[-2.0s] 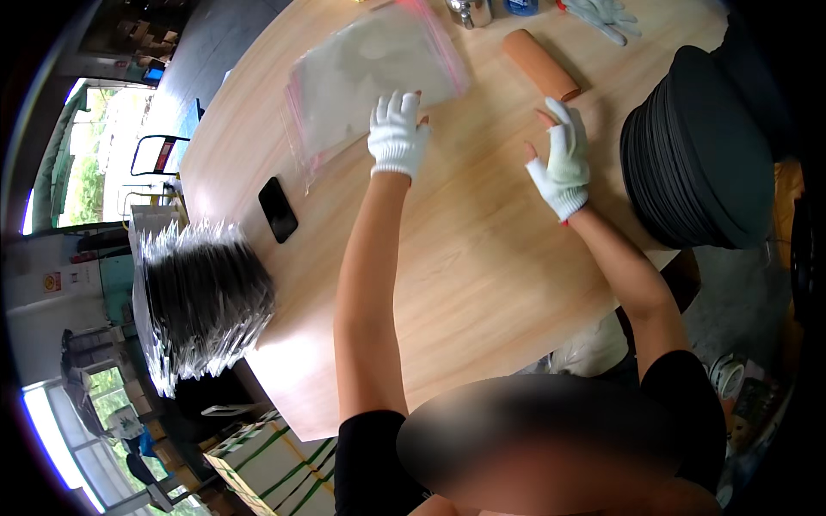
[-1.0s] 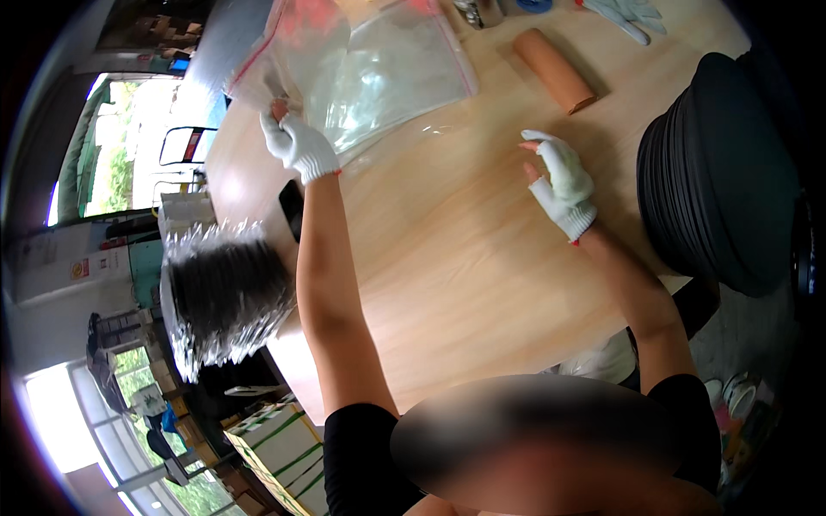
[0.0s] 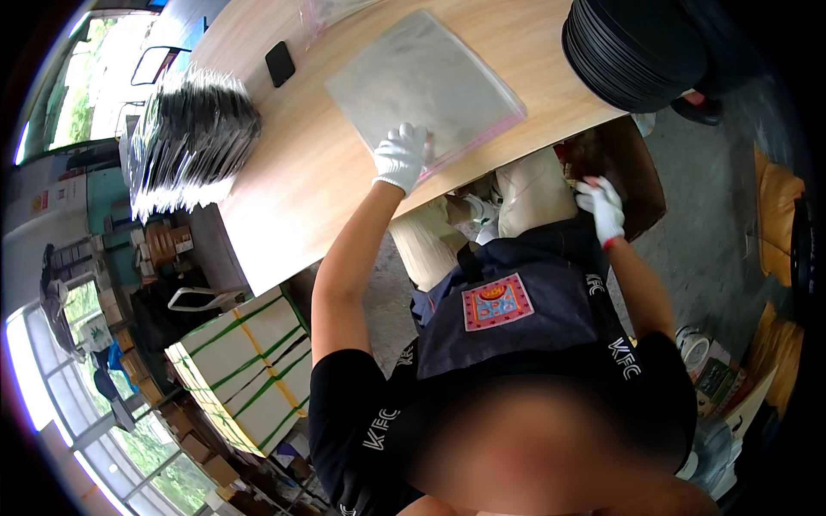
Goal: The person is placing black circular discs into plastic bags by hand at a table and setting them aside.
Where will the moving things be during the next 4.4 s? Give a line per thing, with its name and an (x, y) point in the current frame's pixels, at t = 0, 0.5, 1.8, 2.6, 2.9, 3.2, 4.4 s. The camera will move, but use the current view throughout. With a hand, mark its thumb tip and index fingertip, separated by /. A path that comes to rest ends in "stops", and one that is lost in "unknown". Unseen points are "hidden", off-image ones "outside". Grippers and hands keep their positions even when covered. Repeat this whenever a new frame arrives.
bunch of clear plastic bags with pink strips: (426, 93) (425, 92) (413, 86) (355, 92) (415, 117) (420, 111) (424, 128)
black circular disc: (649, 28) (649, 28) (649, 28) (649, 28) (649, 28) (649, 28) (636, 4)
left hand: (421, 155)/(418, 138) (434, 152)/(425, 134) (456, 146)/(443, 126) (387, 139)/(398, 133) (479, 171)/(486, 162) (426, 151)/(419, 143) (414, 158)/(414, 148)
right hand: (590, 185)/(585, 181) (580, 268)/(580, 265) (481, 90)/(483, 84) (447, 98)/(446, 96) (484, 96)/(491, 93) (495, 93)/(508, 79) (641, 30)/(640, 20)

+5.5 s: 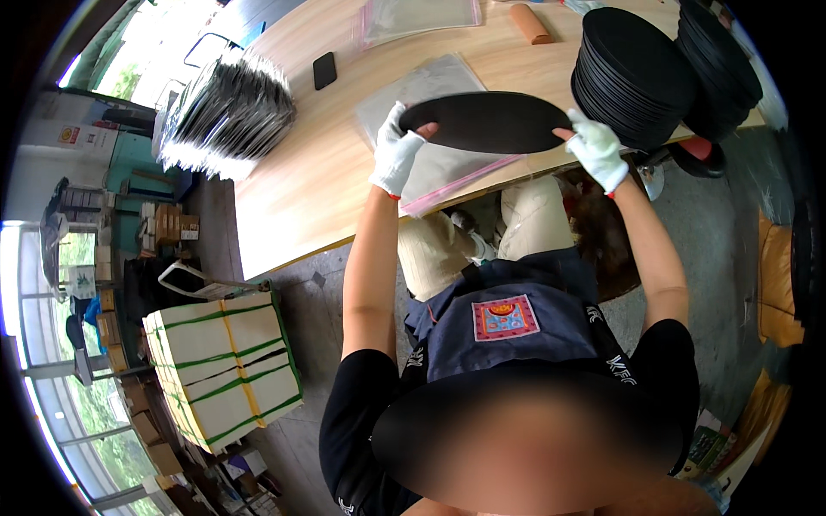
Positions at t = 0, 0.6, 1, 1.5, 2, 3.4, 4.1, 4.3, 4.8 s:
black circular disc: (487, 123) (522, 186) (474, 171) (494, 142) (477, 135) (463, 134) (458, 148) (466, 175) (466, 180)
clear plastic bag: hidden (434, 130) (443, 138) (481, 140) (477, 140) (466, 146) (460, 153) (466, 178) (466, 183)
left hand: (435, 125)/(422, 105) (426, 173)/(421, 167) (398, 180)/(398, 173) (465, 200)/(454, 192) (481, 232)/(486, 233) (425, 244)/(430, 243) (423, 243)/(427, 236) (410, 241)/(415, 245) (429, 255)/(440, 250)
right hand: (560, 133)/(564, 112) (579, 179)/(566, 162) (522, 183)/(516, 170) (522, 191)/(526, 179) (519, 192)/(508, 184) (652, 196)/(655, 202) (531, 192)/(525, 181) (529, 188)/(531, 185) (541, 187)/(546, 196)

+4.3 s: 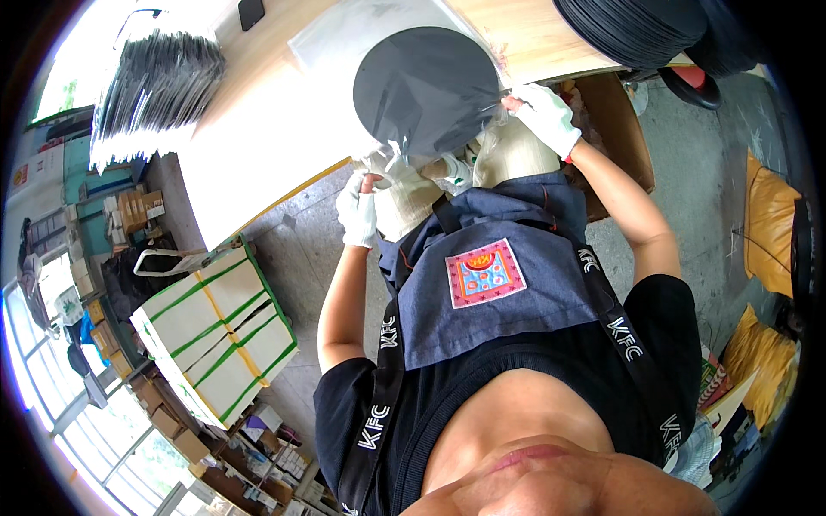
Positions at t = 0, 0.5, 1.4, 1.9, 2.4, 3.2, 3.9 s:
black circular disc: (427, 93) (428, 98) (244, 152) (263, 161) stops
clear plastic bag: (427, 97) (428, 102) (243, 156) (263, 165) stops
black circular disc: (643, 8) (643, 8) outside outside outside (468, 132) (459, 70)
clear plastic bag: hidden hidden hidden hidden hidden (386, 55) (439, 67)
left hand: (369, 175)/(376, 178) (394, 186)/(406, 178) (248, 196)/(258, 188) (269, 212)/(282, 223) (329, 101)/(292, 74) (371, 113)/(369, 102) (418, 147)/(406, 127)
right hand: (505, 104)/(507, 101) (519, 102)/(525, 112) outside (711, 65)/(710, 59) (627, 26)/(627, 32) (539, 109)/(520, 92) (502, 112)/(505, 102)

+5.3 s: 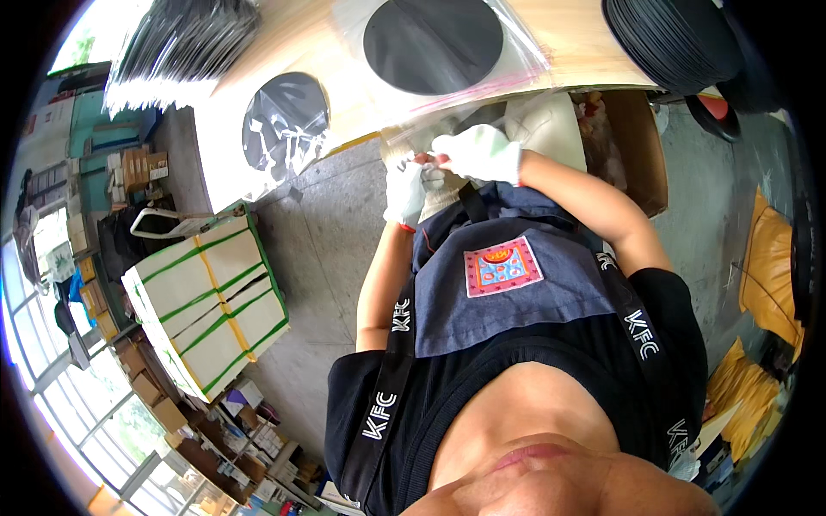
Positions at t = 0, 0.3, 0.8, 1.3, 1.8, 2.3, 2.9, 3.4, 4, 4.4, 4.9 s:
black circular disc: (432, 41) (440, 46) (441, 47) (446, 70) (452, 64) (447, 21) (278, 125) (293, 124) (284, 128) stops
clear plastic bag: (435, 57) (446, 57) (444, 52) (446, 74) (452, 69) (448, 30) (280, 129) (292, 128) (285, 133) stops
left hand: (420, 156)/(429, 158) (405, 167)/(405, 165) (417, 155)/(428, 138) (386, 129)/(393, 137) (457, 136)/(465, 138) (434, 56)/(442, 52) (270, 180)/(278, 184) (318, 137)/(292, 122) (430, 106)/(428, 71) (430, 71)/(428, 38) (462, 51)/(466, 16)
right hand: (442, 162)/(444, 155) (662, 185)/(667, 182) (535, 100)/(515, 82) (522, 76)/(528, 72) (491, 104)/(482, 78) (536, 33)/(529, 23) (318, 121)/(328, 128) (406, 78)/(398, 59) (682, 25)/(689, 10) (702, 36)/(701, 27) (738, 89)/(730, 94)

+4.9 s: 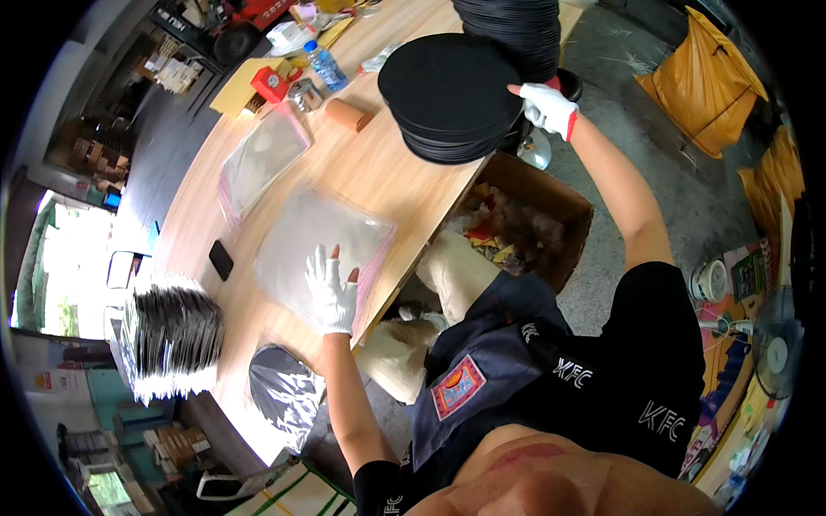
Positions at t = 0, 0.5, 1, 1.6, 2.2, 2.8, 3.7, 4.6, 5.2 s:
black circular disc: (450, 88) (357, 231) (407, 251) (373, 276) (384, 257) (333, 274) (328, 283) (338, 284) (334, 294)
clear plastic bag: hidden hidden (315, 270) (324, 268) (364, 265) (332, 282) (329, 304) (346, 294) (337, 301)
left hand: (353, 273)/(336, 248) (327, 268)/(308, 253) (340, 308)/(330, 296) (331, 315)/(330, 311) (403, 312)/(399, 307) (399, 341)/(402, 335) (377, 365)/(387, 362) (377, 378)/(383, 377) (374, 372)/(369, 360)
right hand: (515, 81)/(520, 88) (430, 198)/(421, 181) (456, 213)/(439, 208) (416, 251)/(405, 239) (429, 276)/(429, 268) (399, 308)/(390, 313) (405, 287)/(407, 287) (564, 203)/(571, 198) (423, 268)/(406, 272)

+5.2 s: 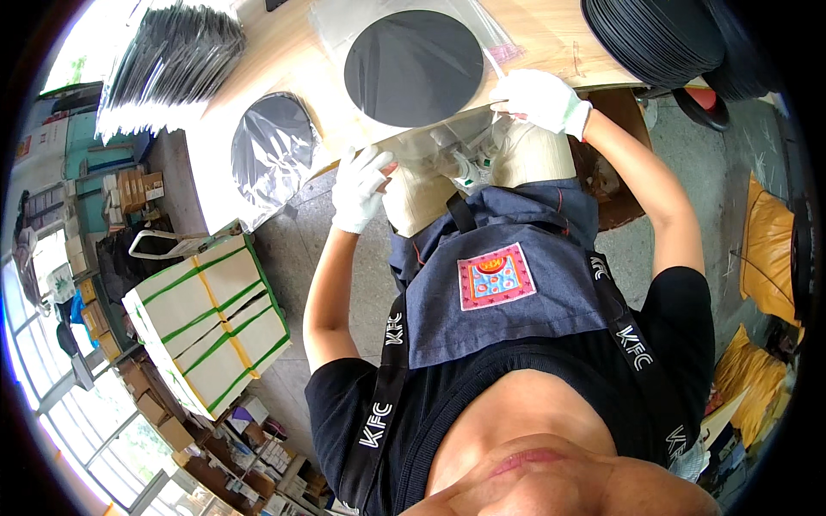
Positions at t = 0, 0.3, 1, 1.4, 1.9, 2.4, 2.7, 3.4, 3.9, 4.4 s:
black circular disc: (414, 68) (415, 87) (414, 86) (352, 81) (272, 149) stops
clear plastic bag: (417, 76) (415, 93) (414, 91) (352, 88) (274, 153) stops
black circular disc: (667, 21) (667, 21) (667, 21) (667, 21) (667, 21) (676, 17) (675, 17) (672, 24) (600, 4) (495, 24)
left hand: (388, 178)/(392, 163) (366, 160)/(374, 166) (405, 153)/(424, 149) (333, 143)/(341, 135) (260, 204)/(260, 199) (261, 213)/(271, 218) (380, 133)/(377, 116) (400, 59)/(404, 30) (435, 22)/outside (429, 46)/(413, 28)
right hand: (515, 111)/(497, 102) (503, 90)/(504, 84) (438, 140)/(425, 109) (472, 59)/(466, 43) (619, 33)/(614, 5) (673, 34)/(680, 19) (672, 34)/(678, 17) (722, 75)/(727, 70) (673, 46)/(676, 28) (579, 63)/(577, 63)

